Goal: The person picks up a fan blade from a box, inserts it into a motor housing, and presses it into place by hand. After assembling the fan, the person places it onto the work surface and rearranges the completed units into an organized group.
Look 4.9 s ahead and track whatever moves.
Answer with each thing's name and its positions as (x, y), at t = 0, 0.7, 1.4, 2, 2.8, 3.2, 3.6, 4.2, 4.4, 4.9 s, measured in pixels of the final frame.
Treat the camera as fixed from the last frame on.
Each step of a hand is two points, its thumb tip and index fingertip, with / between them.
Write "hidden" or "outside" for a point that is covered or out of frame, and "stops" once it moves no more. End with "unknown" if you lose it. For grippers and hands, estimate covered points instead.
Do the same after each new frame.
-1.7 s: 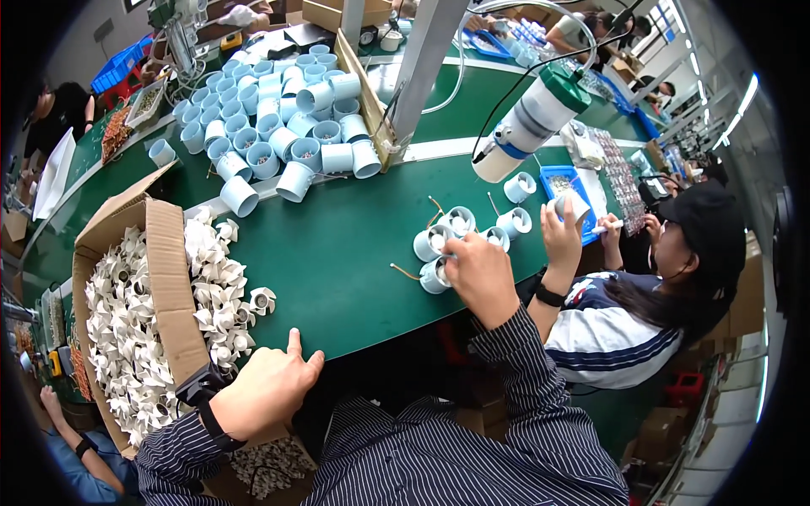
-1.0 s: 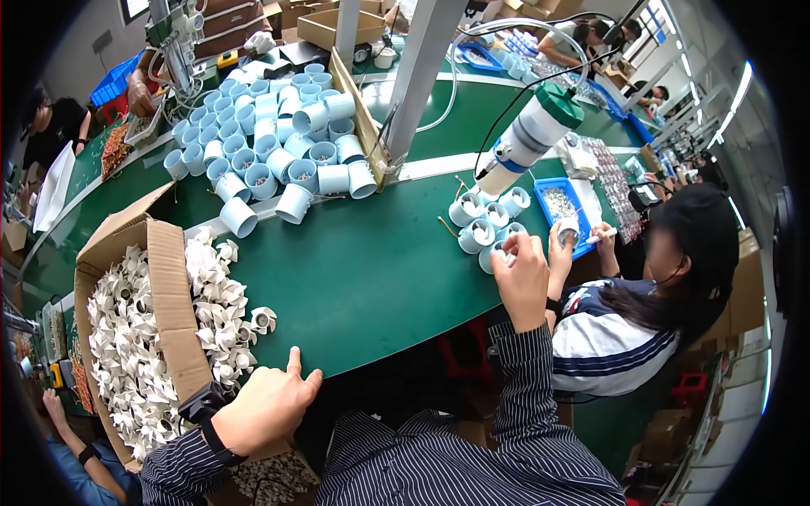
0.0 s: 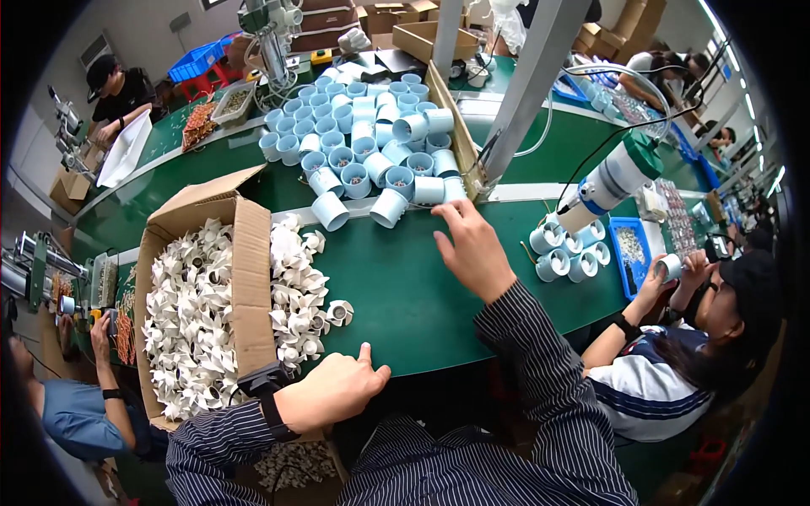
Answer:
light blue motor housing: (389, 207) (389, 207) (393, 251) (371, 272) (378, 299) (378, 299) (378, 299) (378, 299) (383, 310) (372, 337)
light blue motor housing: (429, 190) (412, 231) (407, 294) (407, 294) (407, 294) (407, 294) (407, 294) (407, 294) (415, 305) (409, 334)
light blue motor housing: (454, 190) (454, 190) (454, 190) (454, 190) (433, 239) (419, 219) (410, 258) (408, 268) (410, 270) (402, 300)
light blue motor housing: (399, 181) (399, 181) (399, 181) (399, 181) (399, 181) (399, 194) (379, 246) (373, 274) (373, 274) (369, 300)
left hand: (360, 391)/(381, 365) (366, 388)/(381, 368) (364, 388)/(380, 367) (364, 388)/(379, 368) (362, 386)/(379, 365) (366, 380)/(373, 369) (365, 382)/(374, 369) (351, 371)/(367, 347) (359, 335)/(363, 312) (358, 320)/(358, 315)
right hand: (440, 235)/(439, 210) (424, 244)/(420, 215) (390, 252)/(402, 228) (383, 292)/(387, 281) (446, 225)/(441, 221) (421, 202)/(410, 192) (411, 244)/(397, 245) (434, 278)/(425, 250) (432, 299)/(420, 266) (419, 319)/(417, 308)

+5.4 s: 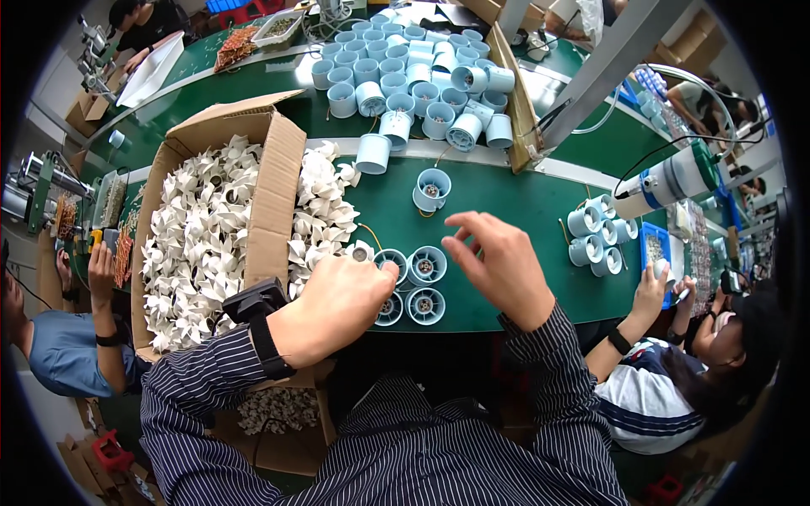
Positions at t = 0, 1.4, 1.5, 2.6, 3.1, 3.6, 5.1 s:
light blue motor housing: (432, 190) (394, 205) (396, 210) (385, 229) stops
light blue motor housing: hidden (416, 138) (416, 138) (416, 138) (413, 140) (413, 153) (389, 195)
light blue motor housing: hidden (468, 133) (468, 133) (460, 151) hidden hidden (428, 195)
left hand: (374, 288)/(375, 282) (375, 301)/(383, 282) (374, 300)/(384, 281) (379, 298)/(382, 288) (379, 301)/(383, 290) stops
right hand: (449, 244)/(453, 226) (407, 200)/(409, 184) (414, 201)/(415, 191) (456, 171)/(462, 133) (432, 152)/(437, 127) (429, 149)/(436, 146) (408, 128)/(406, 108)

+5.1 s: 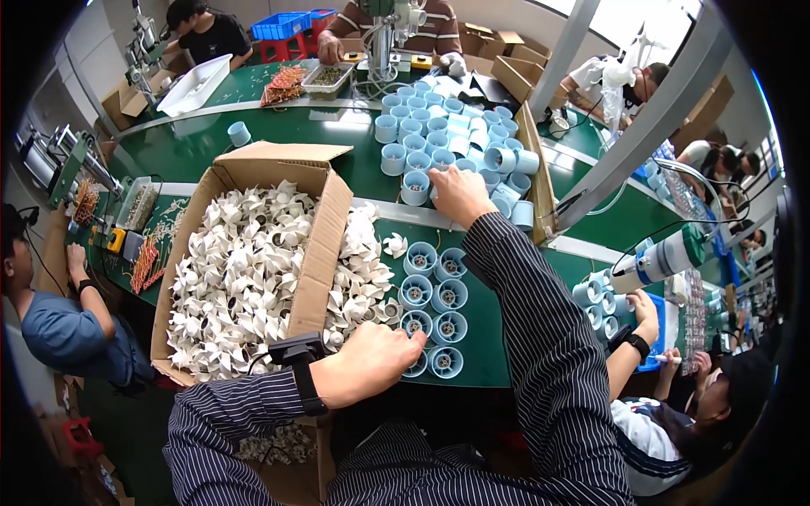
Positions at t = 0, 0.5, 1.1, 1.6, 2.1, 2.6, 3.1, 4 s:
light blue motor housing: (415, 188) (426, 187) (427, 215) (423, 225) stops
light blue motor housing: hidden (440, 212) (447, 230) (450, 234) (460, 237) stops
right hand: (435, 196)/(435, 176) (434, 211)/(450, 201) (452, 230)/(446, 217) (439, 223)/(435, 209) (441, 217)/(444, 200) (519, 246)/(510, 227) (526, 233)/(519, 217) (529, 244)/(515, 223)

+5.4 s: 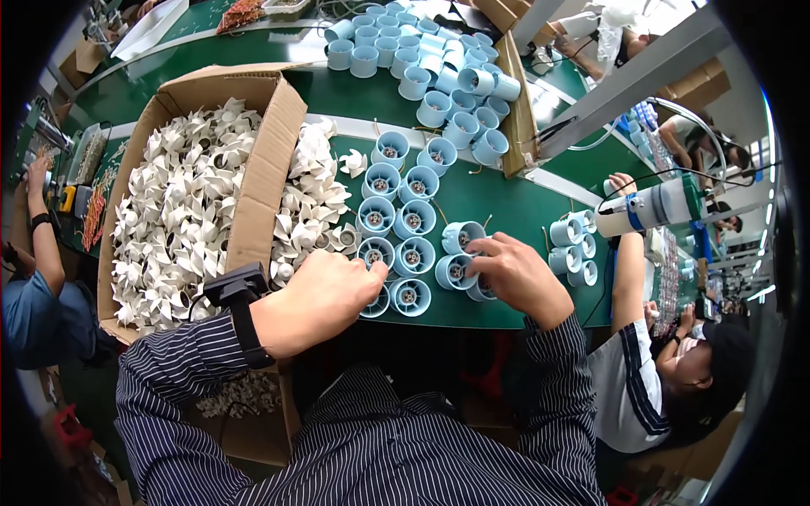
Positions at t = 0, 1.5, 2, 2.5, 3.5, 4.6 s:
bunch of blue motor housings: (468, 259) (464, 282) stops
light blue motor housing: (461, 129) (468, 139) (464, 159) (454, 212) (473, 212) (451, 226)
light blue motor housing: (490, 147) (484, 160) (480, 185) (477, 230) (498, 231) (499, 228)
left hand: (360, 286)/(363, 278) (373, 312)/(399, 278) stops
right hand: (488, 274)/(477, 273) (494, 148)/(483, 141) (490, 169)/(476, 165) (483, 218)/(469, 217) (499, 221)/(490, 218) (504, 224)/(509, 201)

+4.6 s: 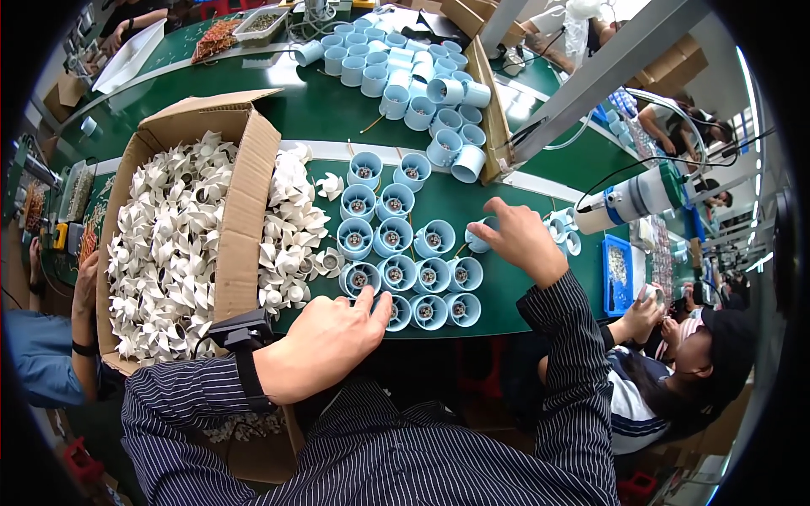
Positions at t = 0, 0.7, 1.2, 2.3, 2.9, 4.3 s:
light blue motor housing: (411, 172) (411, 172) (411, 172) (411, 172) (421, 154) (428, 205)
light blue motor housing: (480, 235) (460, 241) stops
light blue motor housing: (468, 163) (468, 163) (468, 164) (450, 193) (445, 181) (465, 211)
right hand: (483, 231)/(487, 207) (488, 250)/(452, 219) (475, 185)/(467, 163) (461, 181)/(448, 175) (456, 168)/(440, 162) (453, 133)/(448, 118)

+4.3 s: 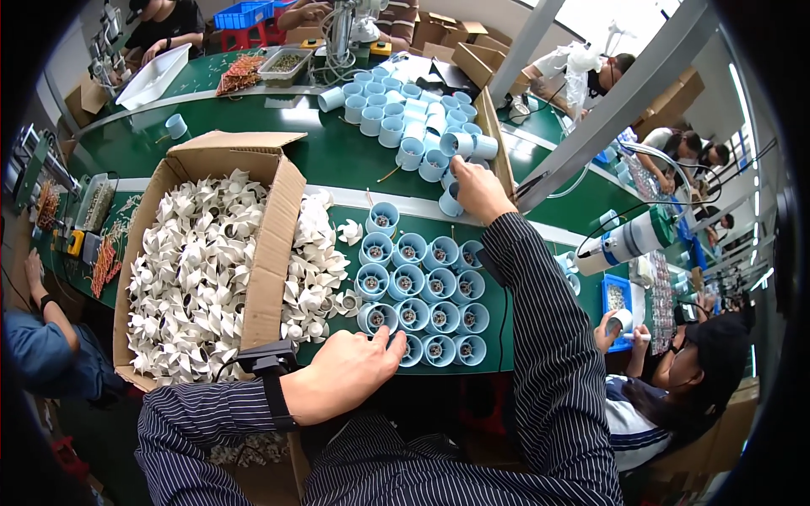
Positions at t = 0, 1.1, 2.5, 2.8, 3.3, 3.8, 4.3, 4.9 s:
light blue motor housing: (470, 256) (470, 256) (470, 256) (502, 270) (468, 256) stops
bunch of blue motor housings: (453, 190) (515, 238) (508, 335) stops
right hand: (463, 184)/(458, 169) (528, 243)/(522, 228) (518, 295)/(524, 280) (502, 260)/(503, 253) (478, 238)/(472, 226) (481, 215)/(470, 206) (481, 151)/(477, 132) (472, 185)/(480, 166)

